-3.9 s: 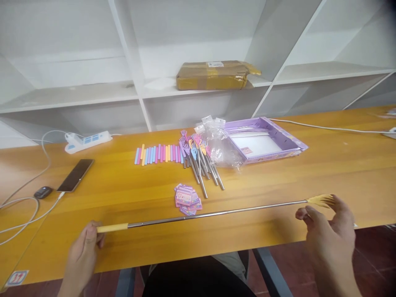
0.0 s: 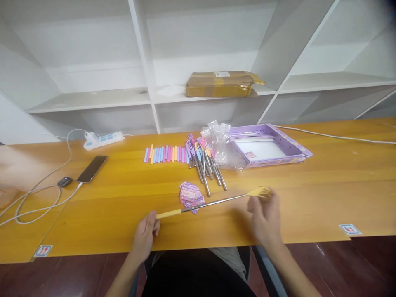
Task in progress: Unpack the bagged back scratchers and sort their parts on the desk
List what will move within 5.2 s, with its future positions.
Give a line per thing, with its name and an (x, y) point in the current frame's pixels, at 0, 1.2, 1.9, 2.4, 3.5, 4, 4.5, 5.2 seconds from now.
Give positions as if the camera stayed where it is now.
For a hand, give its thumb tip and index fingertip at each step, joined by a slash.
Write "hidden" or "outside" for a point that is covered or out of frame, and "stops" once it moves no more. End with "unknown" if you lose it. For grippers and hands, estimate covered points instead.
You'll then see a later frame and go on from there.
yellow telescopic back scratcher: (210, 204) (197, 216) (193, 219) (184, 205) (174, 198) (184, 206) (201, 204) (206, 238)
clear plastic sleeve bag: hidden hidden hidden hidden (225, 152) (172, 210) (167, 214) (139, 205)
left hand: (153, 211)/(152, 229) (164, 220)/(162, 238) (174, 229)/(171, 245) (172, 223)/(177, 224) (166, 218)/(167, 213) (179, 232)/(181, 227) (181, 232)/(177, 235) (159, 208)/(159, 210)
right hand: (242, 198)/(251, 192) (214, 217)/(226, 200) (210, 213)/(212, 200) (225, 166)/(231, 155) (235, 147)/(232, 143) (188, 221)/(187, 227) (201, 204)/(195, 210) (206, 243)/(202, 249)

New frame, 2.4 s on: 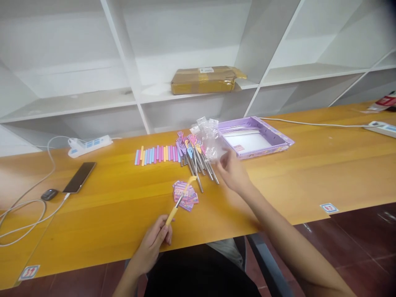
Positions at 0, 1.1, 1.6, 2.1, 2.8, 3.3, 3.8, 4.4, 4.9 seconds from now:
yellow telescopic back scratcher: (178, 205) (167, 199) (177, 206) (193, 202) (201, 234) (201, 233) (198, 237) (173, 218) (170, 224)
clear plastic sleeve bag: hidden (214, 147) (165, 212) (160, 216) (131, 211) (132, 210) (141, 206) (135, 202) (126, 213)
left hand: (166, 224)/(172, 224) (160, 220)/(161, 214) (173, 233)/(176, 227) (175, 232)/(173, 235) (152, 211)/(153, 213) (152, 211)/(154, 212) (160, 217)/(162, 216) (150, 211)/(149, 212) (167, 223)/(169, 220)
right hand: (214, 162)/(219, 150) (223, 142)/(220, 138) (181, 221)/(181, 227) (193, 202)/(189, 208) (200, 240)/(198, 246) (201, 240)/(192, 239) (200, 240)/(208, 253) (201, 234)/(197, 237) (199, 235)/(208, 249)

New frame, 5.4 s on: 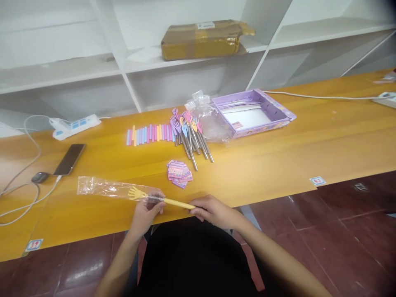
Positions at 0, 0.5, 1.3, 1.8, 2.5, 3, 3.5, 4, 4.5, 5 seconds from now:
yellow telescopic back scratcher: (163, 200) (158, 199) (162, 186) (159, 187) (156, 189) (155, 183) (167, 180) (166, 179) (170, 184) (170, 183)
clear plastic sleeve bag: (120, 190) (137, 191) (159, 185) (148, 183) (144, 182) (149, 178) (163, 173) (163, 174) (165, 179) (167, 180)
left hand: (165, 204)/(161, 199) (188, 214)/(186, 213) (187, 209)/(188, 211) (182, 199)/(185, 204) (184, 200)/(184, 199) (179, 198)/(181, 197) (189, 214)/(189, 217) (179, 197)/(183, 210) (187, 204)/(191, 216) (186, 204)/(187, 218)
right hand: (190, 211)/(199, 221) (187, 221)/(190, 223) (184, 216)/(181, 198) (185, 207)/(181, 195) (186, 202)/(190, 202) (187, 211)/(183, 213) (175, 210)/(176, 207) (183, 213)/(184, 206) (185, 201)/(191, 202) (187, 209)/(191, 211)

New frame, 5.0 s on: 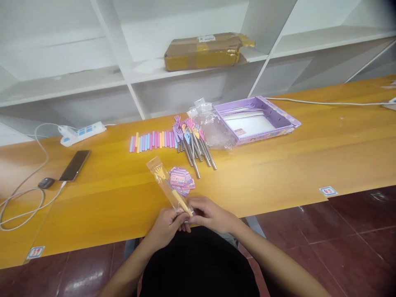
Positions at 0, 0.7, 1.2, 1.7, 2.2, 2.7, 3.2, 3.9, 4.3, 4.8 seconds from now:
yellow telescopic back scratcher: (173, 191) (177, 189) (181, 209) (180, 239) (177, 243) (173, 243) (174, 244) (179, 242) (180, 235) (177, 235)
clear plastic sleeve bag: (170, 187) (175, 184) (179, 202) (178, 233) (176, 235) (172, 237) (173, 238) (178, 236) (179, 230) (176, 228)
pink label card: hidden hidden hidden (178, 179) (177, 178) (171, 180) (164, 211) (171, 181) (172, 179) (176, 181)
left hand: (189, 213)/(190, 228) (186, 212)/(186, 219) (186, 240)/(186, 242) (169, 192)/(167, 186) (164, 191)/(161, 199) (157, 189)/(156, 201) (157, 189)/(157, 202) (169, 202)/(168, 188) (168, 205)/(168, 182) (155, 205)/(161, 181)
right hand: (190, 219)/(194, 221) (187, 215)/(197, 222) (189, 244)/(193, 256) (194, 273)/(206, 265) (180, 182)/(183, 178) (180, 185)/(178, 186) (174, 203)/(170, 205) (178, 180)/(176, 185) (180, 178)/(175, 178) (184, 179)/(185, 178)

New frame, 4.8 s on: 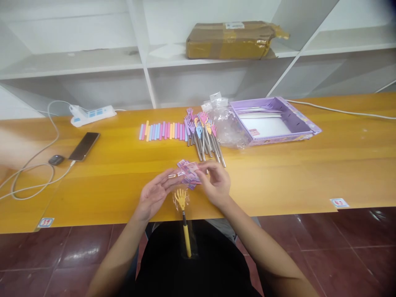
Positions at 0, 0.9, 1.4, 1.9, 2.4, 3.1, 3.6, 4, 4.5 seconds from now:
pink label card: (189, 172) (180, 175) (182, 174) (181, 179) (181, 181) (183, 178) (182, 177) (181, 175) (183, 179)
left hand: (165, 192)/(172, 170) (159, 194)/(171, 169) (164, 197)/(174, 169) (165, 200)/(174, 168) (163, 199)/(175, 168) (178, 200)/(180, 174) (177, 198)/(187, 182) (179, 200)/(187, 187) (177, 197)/(180, 174)
right hand: (196, 171)/(197, 169) (188, 174)/(183, 172) (191, 172)/(183, 170) (190, 176)/(183, 174) (189, 176)/(181, 178) (191, 175)/(181, 172) (192, 174)/(185, 176) (189, 180)/(183, 179) (188, 188)/(176, 186)

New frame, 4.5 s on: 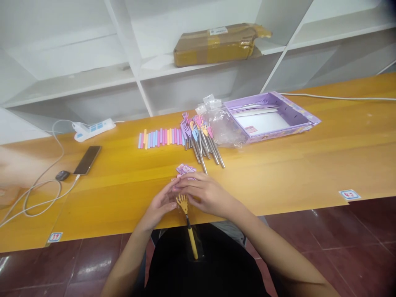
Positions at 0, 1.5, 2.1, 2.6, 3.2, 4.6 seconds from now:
yellow telescopic back scratcher: (189, 228) (174, 232) (183, 252) (271, 84) (239, 124) (238, 121)
clear plastic sleeve bag: (188, 222) (174, 224) (183, 248) (273, 77) (238, 122) (237, 120)
pink label card: (180, 185) (175, 187) (181, 203) (283, 33) (228, 106) (228, 105)
left hand: (177, 203)/(179, 180) (170, 192)/(173, 190) (163, 191)/(162, 174) (162, 189)/(166, 182) (165, 190)/(170, 183) (134, 142)/(133, 140)
right hand: (187, 193)/(174, 193) (182, 238)/(183, 242) (178, 277)/(182, 271) (263, 100)/(265, 99) (241, 130)/(237, 127) (211, 142)/(213, 147)

